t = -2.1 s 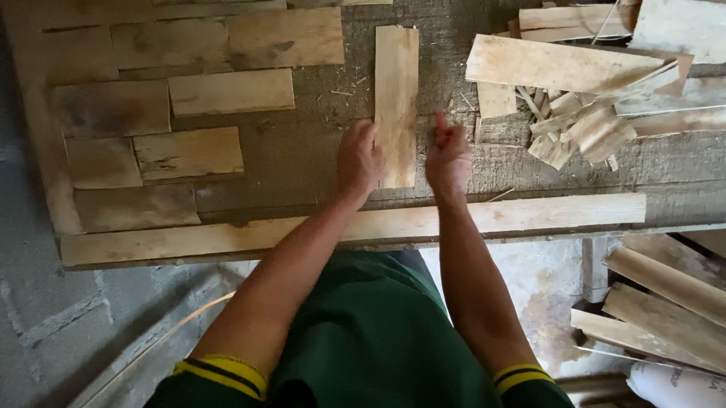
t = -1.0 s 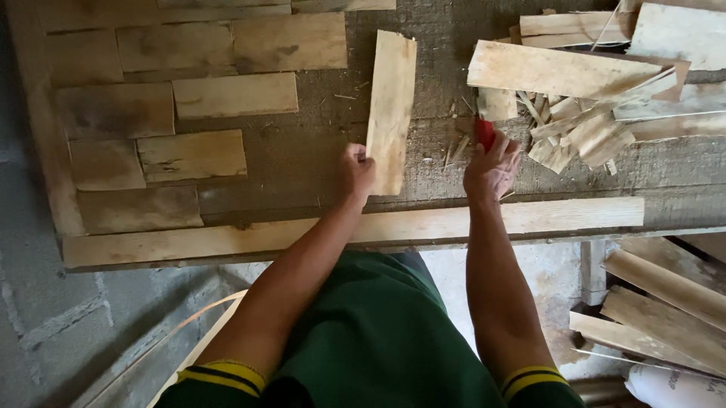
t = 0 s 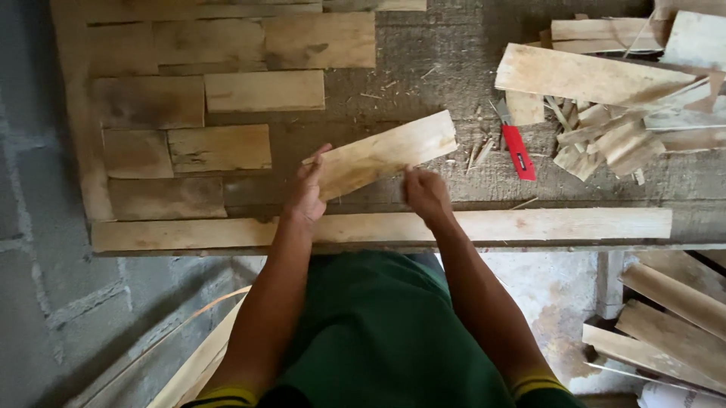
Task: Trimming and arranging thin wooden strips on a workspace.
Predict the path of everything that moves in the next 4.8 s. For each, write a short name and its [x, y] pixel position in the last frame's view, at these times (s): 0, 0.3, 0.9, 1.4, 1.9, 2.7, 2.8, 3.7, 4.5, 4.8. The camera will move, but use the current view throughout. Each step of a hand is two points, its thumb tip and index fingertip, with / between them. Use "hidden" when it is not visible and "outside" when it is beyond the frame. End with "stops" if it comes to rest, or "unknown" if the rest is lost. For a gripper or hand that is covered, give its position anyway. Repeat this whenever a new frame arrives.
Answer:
thin rectangular wooden strip: [380, 155] [378, 160] [379, 154] [381, 154] [375, 152] [386, 148] [382, 146] [419, 123] [412, 127] [414, 121]
left hand: [317, 154]/[328, 143] [317, 159]/[330, 149] [320, 158]/[328, 153] [324, 158]/[333, 154] [319, 151]/[327, 145] [334, 147]/[341, 144] [325, 142]/[331, 141] [374, 175]/[374, 166] [390, 195]/[392, 168] [399, 198]/[416, 164]
right hand: [406, 167]/[407, 193] [403, 118]/[411, 102] [392, 113]/[401, 88] [392, 117]/[402, 89] [425, 102]/[432, 80] [420, 102]/[433, 78] [423, 99]/[433, 79] [421, 165]/[426, 151] [502, 171]/[517, 160] [501, 159]/[504, 156]

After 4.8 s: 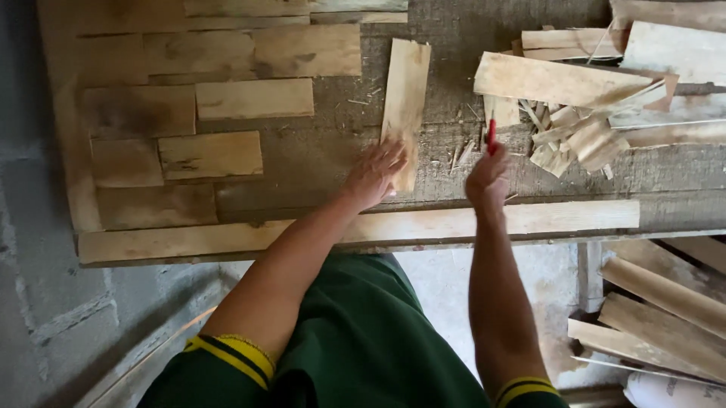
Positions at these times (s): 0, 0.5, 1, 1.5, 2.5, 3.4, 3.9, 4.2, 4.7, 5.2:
thin rectangular wooden strip: [403, 116] [411, 111] [408, 112] [408, 109] [409, 111] [412, 109] [414, 111] [418, 106] [404, 116] [393, 133]
red utility knife: [491, 138] [431, 154] [422, 161] [422, 170] [425, 189] [469, 186] [488, 144] [458, 142] [465, 148] [515, 145]
left hand: [392, 191]/[407, 157] [405, 191]/[421, 152] [399, 178]/[417, 150] [399, 184]/[422, 151] [400, 182]/[423, 152] [402, 191]/[415, 150] [386, 170]/[381, 158] [394, 139]/[390, 125] [381, 143]/[381, 137] [365, 116]/[368, 117]
right hand: [486, 149]/[489, 146] [440, 175]/[439, 144] [425, 190]/[433, 155] [426, 201]/[432, 163] [434, 216]/[432, 177] [467, 210]/[483, 184] [479, 156]/[499, 144] [450, 155]/[447, 153] [449, 159]/[450, 153] [499, 156]/[505, 148]

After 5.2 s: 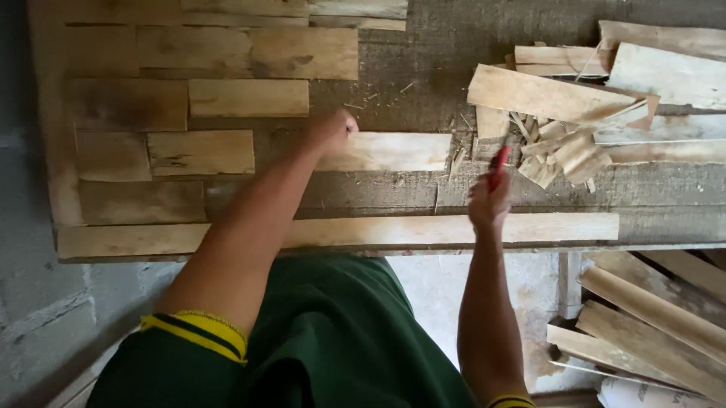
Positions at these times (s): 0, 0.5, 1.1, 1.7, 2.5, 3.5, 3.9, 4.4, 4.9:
thin rectangular wooden strip: [380, 151] [367, 152] [366, 160] stops
red utility knife: [499, 165] [447, 174] [442, 169] [443, 169] [439, 169] [455, 199] [442, 166] [441, 165] [440, 172]
left hand: [352, 133]/[355, 133] [401, 153]/[402, 155] [412, 175]/[431, 152] [410, 181]/[434, 158] [414, 181]/[427, 149] [414, 181]/[428, 151] [412, 177]/[428, 151] [405, 175]/[428, 151] [407, 173]/[428, 151]
right hand: [483, 179]/[489, 172] [451, 191]/[455, 162] [438, 192]/[450, 160] [438, 188]/[451, 159] [437, 198]/[447, 164] [457, 218]/[457, 189] [446, 181]/[450, 155] [443, 180]/[448, 155] [443, 189]/[444, 157]

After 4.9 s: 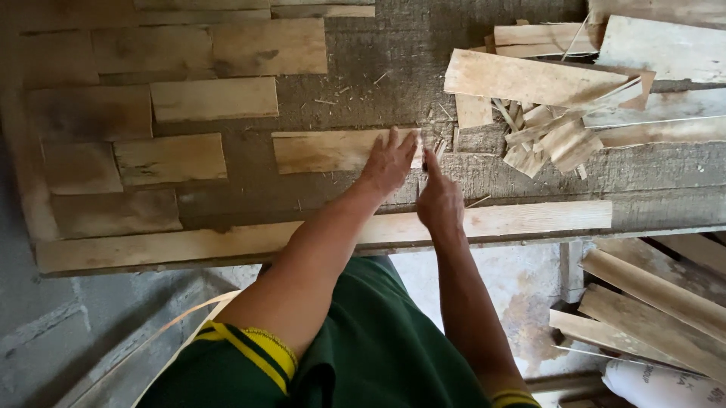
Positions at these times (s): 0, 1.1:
red utility knife: [425, 162] [429, 187]
right hand: [430, 180]/[429, 146] [433, 211]/[434, 177]

